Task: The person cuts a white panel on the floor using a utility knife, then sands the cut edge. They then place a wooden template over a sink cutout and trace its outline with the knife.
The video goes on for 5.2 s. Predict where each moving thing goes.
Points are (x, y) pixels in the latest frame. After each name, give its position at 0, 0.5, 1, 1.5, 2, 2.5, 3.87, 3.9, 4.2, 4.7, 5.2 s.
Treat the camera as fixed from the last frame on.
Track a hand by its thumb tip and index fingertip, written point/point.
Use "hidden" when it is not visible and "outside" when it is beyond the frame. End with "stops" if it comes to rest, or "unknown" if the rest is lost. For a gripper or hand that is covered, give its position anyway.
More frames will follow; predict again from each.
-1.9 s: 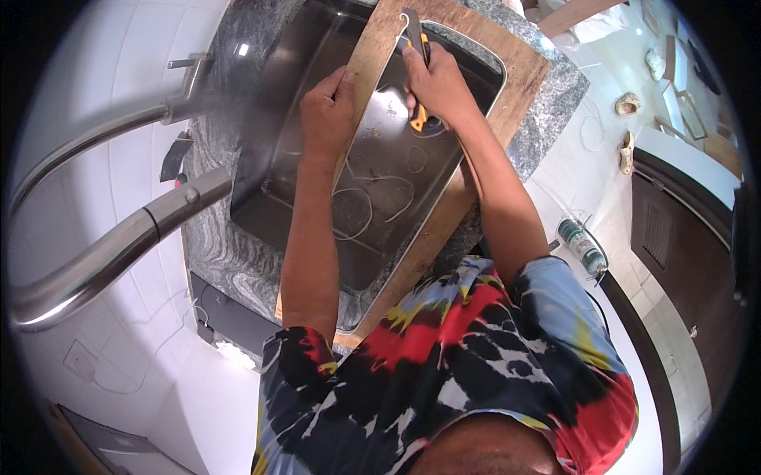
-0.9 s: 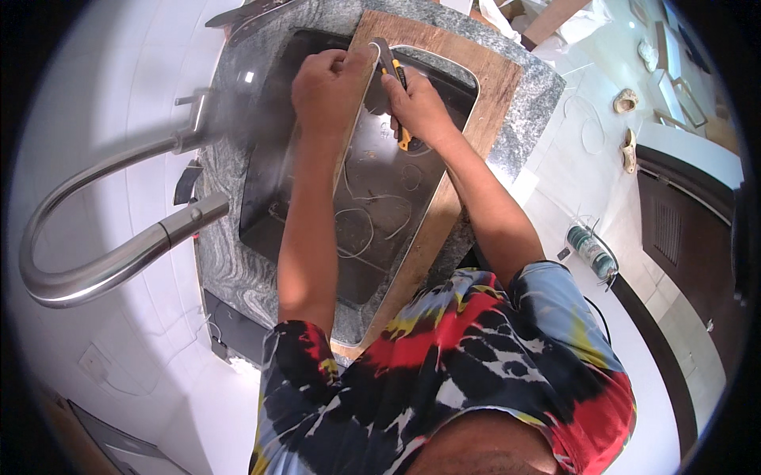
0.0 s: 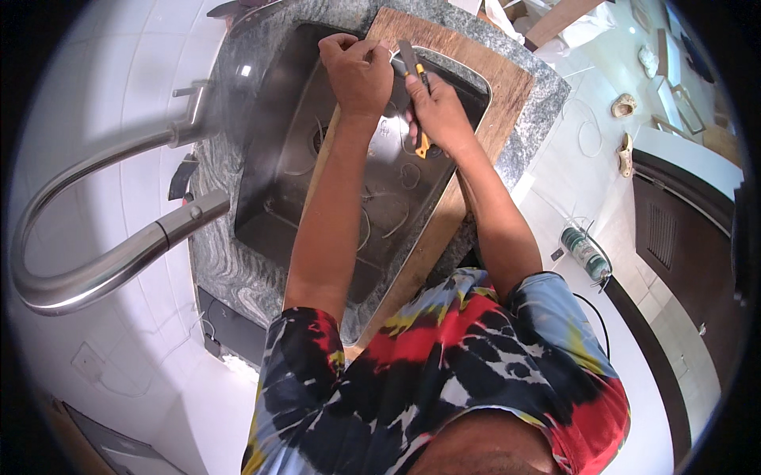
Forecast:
yellow and black utility knife: (420, 93) (416, 95) (419, 101) (420, 107) (419, 121) (404, 112) (406, 120) (403, 118) (410, 121) stops
thin white edge trim strip: (391, 53) (387, 53) (386, 57) (385, 59) (382, 67) (364, 59) (371, 53) (367, 52) (372, 62) (363, 68) (364, 68)
left hand: (383, 44)/(377, 42) (377, 46)/(371, 45) (372, 52)/(372, 50) (368, 52)/(371, 56) (365, 52)/(366, 60) (326, 58)/(304, 64) (386, 61)/(373, 62) (385, 59)/(373, 62) (371, 64)/(365, 58) (369, 67)/(364, 62) (366, 67)/(363, 68)
right hand: (409, 78)/(413, 93) (400, 86)/(409, 103) (403, 96)/(410, 112) (403, 100)/(412, 119) (400, 112)/(408, 128) (389, 107)/(400, 119) (390, 111)/(400, 123) (390, 111)/(400, 124) (396, 114)/(401, 127) (396, 118)/(406, 132) (397, 117)/(407, 135)

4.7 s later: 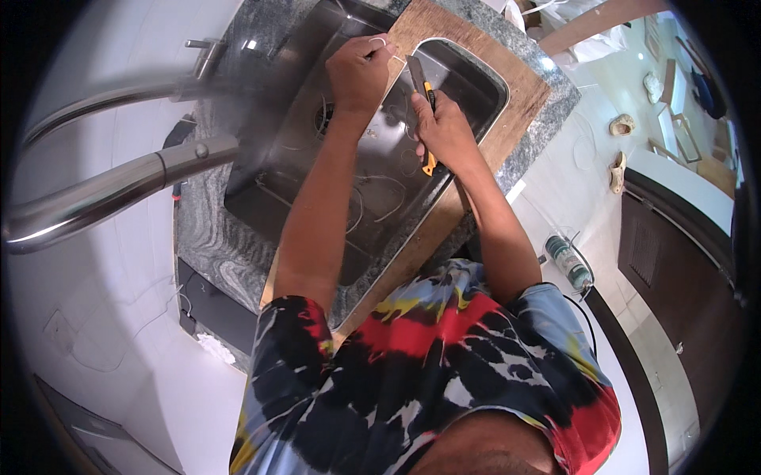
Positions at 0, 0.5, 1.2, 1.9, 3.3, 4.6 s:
yellow and black utility knife: (427, 107) (428, 108) (424, 114) (413, 128) (403, 130) (426, 109)
wooden frame template: (447, 211) (447, 211) (447, 211) (447, 211) (437, 231) (452, 208)
thin white edge trim strip: (385, 46) (387, 47) (381, 51) (367, 58) (352, 73) (371, 35)
left hand: (393, 46)/(388, 41) (389, 46)/(386, 46) (379, 46)/(376, 49) (362, 46)/(360, 53) (360, 80)/(351, 96) (395, 43)/(385, 39)
right hand: (413, 99)/(419, 115) (414, 98)/(419, 118) (407, 103)/(412, 121) (398, 121)/(406, 140) (389, 123)/(400, 138) (415, 95)/(419, 115)

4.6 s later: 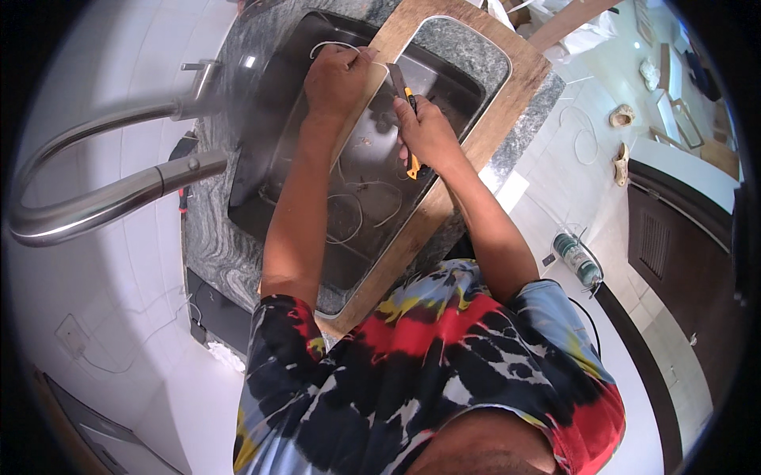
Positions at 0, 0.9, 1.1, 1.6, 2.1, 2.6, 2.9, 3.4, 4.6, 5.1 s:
yellow and black utility knife: (409, 114) (409, 114) (402, 107) (407, 130) (400, 135) (390, 138) (389, 143) (379, 154) (399, 131) (401, 138)
wooden frame template: (436, 208) (431, 224) stops
thin white edge trim strip: (351, 47) (344, 51) (337, 52) (337, 61) (332, 63) (329, 67) (330, 73) (331, 76) (358, 78) (322, 60)
left hand: (373, 54)/(365, 50) (361, 50)/(350, 68) (356, 53)/(349, 71) (348, 54)/(348, 72) (337, 56)/(344, 73) (323, 57)/(336, 72) (319, 58)/(335, 70) (314, 59)/(329, 69) (375, 88)/(359, 91) (364, 84)/(353, 78)
right hand: (397, 101)/(403, 120) (393, 103)/(401, 123) (385, 98)/(393, 120) (388, 117)/(397, 137) (382, 126)/(392, 144) (374, 129)/(383, 146) (373, 136)/(384, 153) (364, 148)/(377, 162) (385, 121)/(393, 130) (387, 131)/(396, 144)

